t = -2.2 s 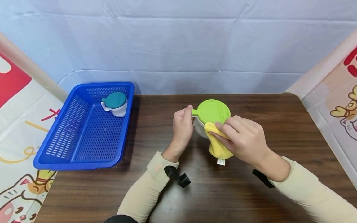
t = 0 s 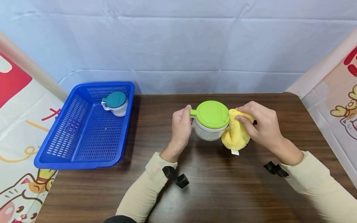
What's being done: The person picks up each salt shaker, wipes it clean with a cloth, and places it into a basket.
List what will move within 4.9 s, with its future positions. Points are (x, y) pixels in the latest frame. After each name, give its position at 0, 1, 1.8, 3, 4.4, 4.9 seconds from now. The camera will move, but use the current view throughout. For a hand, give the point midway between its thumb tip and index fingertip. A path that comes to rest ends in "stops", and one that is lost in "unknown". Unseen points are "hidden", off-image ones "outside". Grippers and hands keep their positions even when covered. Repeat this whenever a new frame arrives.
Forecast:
clear salt shaker with green lid: (211, 120) (211, 119) (208, 115) (216, 112) (213, 114) (212, 117)
yellow cleaning cloth: (235, 132) (236, 126) (238, 130) (215, 140) (214, 142) (218, 143)
right hand: (241, 113) (241, 108) (246, 115) (217, 124) (219, 130) (220, 130)

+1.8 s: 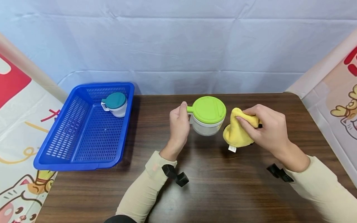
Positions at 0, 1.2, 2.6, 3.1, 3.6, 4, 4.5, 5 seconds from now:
clear salt shaker with green lid: (208, 115) (215, 112) (213, 115) (212, 117) (211, 119) stops
yellow cleaning cloth: (238, 130) (214, 140) (213, 143) (218, 144) (224, 145) (229, 144) (233, 139) (234, 134)
left hand: (190, 111) (198, 112) (197, 114) (195, 114) (193, 113) stops
right hand: (246, 116) (216, 125) (218, 130) (219, 131) (225, 130) (229, 128) (234, 122) (237, 116)

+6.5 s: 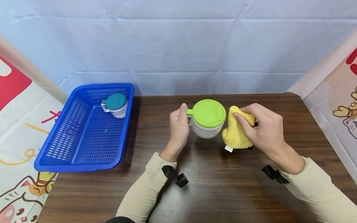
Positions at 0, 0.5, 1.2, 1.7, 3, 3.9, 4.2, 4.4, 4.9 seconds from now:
clear salt shaker with green lid: (208, 118) (208, 116) (213, 114) (214, 113) (211, 114) (208, 117) (208, 119) stops
yellow cleaning cloth: (237, 130) (232, 139) (208, 145) (204, 141) (209, 142) (226, 144) (231, 144) (233, 143) (236, 134)
left hand: (190, 113) (190, 112) (195, 113) (198, 113) (192, 115) stops
right hand: (242, 112) (239, 127) (214, 134) (209, 129) (213, 130) (224, 129) (228, 128) (229, 126) (236, 116)

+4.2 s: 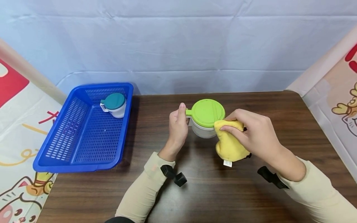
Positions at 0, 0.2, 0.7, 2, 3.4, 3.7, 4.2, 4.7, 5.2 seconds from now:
clear salt shaker with green lid: (207, 118) (207, 118) (207, 119) hidden (213, 128) (213, 128) (214, 128) (209, 124) (206, 122)
yellow cleaning cloth: (230, 143) (232, 142) (236, 133) (235, 124) (211, 104) (207, 106) (207, 106) (226, 108) (232, 111)
right hand: (227, 127) (229, 125) (236, 115) (233, 106) (207, 106) (203, 111) (207, 109) (216, 100) (226, 101)

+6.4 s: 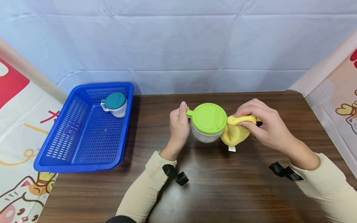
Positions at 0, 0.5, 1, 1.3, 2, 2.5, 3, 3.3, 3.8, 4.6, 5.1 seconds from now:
clear salt shaker with green lid: (208, 122) (210, 124) (209, 123) (210, 124) (211, 126) (211, 127) (211, 128) (212, 129) (213, 130) (211, 127) (206, 124)
yellow cleaning cloth: (236, 130) (236, 132) (235, 130) (236, 127) (234, 120) (229, 113) (218, 104) (209, 104) (207, 108) (223, 107) (228, 111)
left hand: (190, 112) (192, 114) (192, 114) (192, 115) (193, 115) (193, 115) (194, 115) (194, 115) (196, 116) (193, 115) (188, 112)
right hand: (240, 122) (238, 121) (236, 118) (235, 115) (229, 105) (219, 103) (211, 104) (206, 108) (206, 111) (215, 101) (222, 99)

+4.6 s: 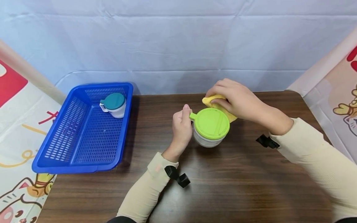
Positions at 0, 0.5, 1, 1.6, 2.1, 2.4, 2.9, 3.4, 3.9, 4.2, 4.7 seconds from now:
clear salt shaker with green lid: (210, 127) (206, 124) (203, 121) (203, 122) (206, 123) (206, 123) (206, 123) (206, 123) (207, 125) stops
yellow cleaning cloth: (222, 107) (227, 111) (229, 118) (233, 128) (232, 129) (233, 129) (231, 126) (230, 122) (228, 118) (227, 115) (224, 113)
left hand: (192, 115) (187, 113) (184, 112) (184, 111) (188, 112) stops
right hand: (214, 101) (221, 99) (228, 107) (235, 117) (232, 117) (232, 116) (229, 111) (227, 107) (222, 103) (218, 102) (212, 103)

